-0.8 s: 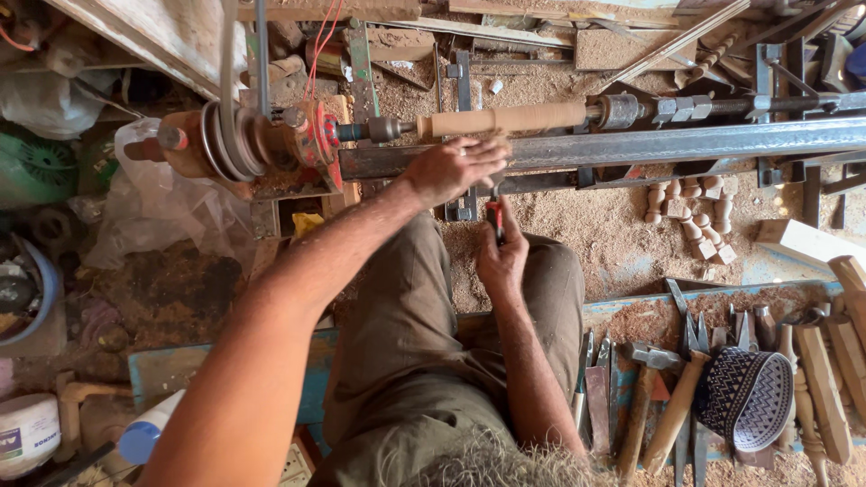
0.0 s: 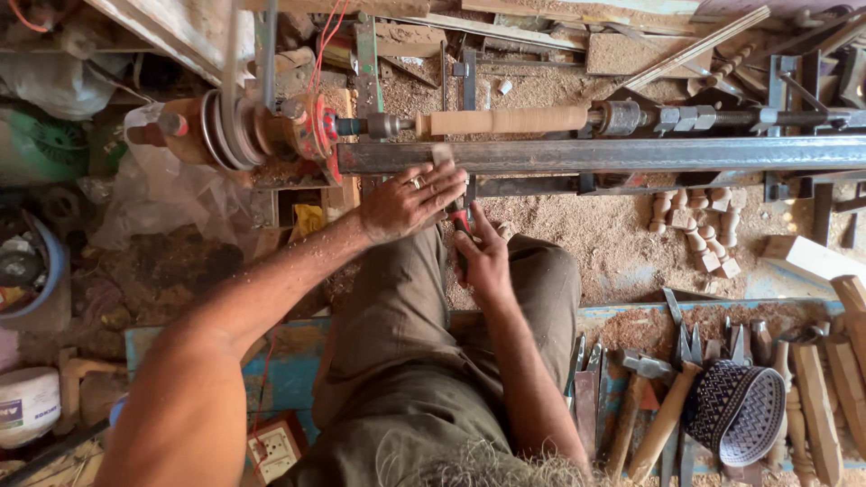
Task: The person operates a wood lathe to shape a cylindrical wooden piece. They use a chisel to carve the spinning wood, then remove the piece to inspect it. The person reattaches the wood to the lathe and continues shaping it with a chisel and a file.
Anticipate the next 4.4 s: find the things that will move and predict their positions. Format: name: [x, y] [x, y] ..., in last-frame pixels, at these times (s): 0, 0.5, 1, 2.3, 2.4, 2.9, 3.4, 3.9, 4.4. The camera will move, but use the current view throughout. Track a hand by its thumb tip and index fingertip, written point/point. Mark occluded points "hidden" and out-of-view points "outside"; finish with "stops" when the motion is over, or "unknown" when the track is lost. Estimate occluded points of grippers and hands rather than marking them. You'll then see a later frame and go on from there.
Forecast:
red-handled chisel: [456, 210] [467, 204] [460, 201] [447, 203] [448, 203] [454, 201] [464, 200] [470, 198] [472, 199]
left hand: [445, 213]/[460, 187] [456, 189]/[466, 165] [449, 180]/[460, 166] [438, 183]/[448, 165] [438, 182]/[450, 165] [446, 182]/[459, 163] [455, 180]/[467, 162] [457, 176]/[471, 162] [456, 175]/[475, 164]
right hand: [461, 235]/[474, 206] [461, 226]/[477, 196] [452, 227]/[463, 195] [439, 226]/[455, 197] [442, 226]/[456, 197] [448, 223]/[466, 193] [456, 222]/[475, 191] [462, 221]/[479, 191] [465, 222]/[484, 191]

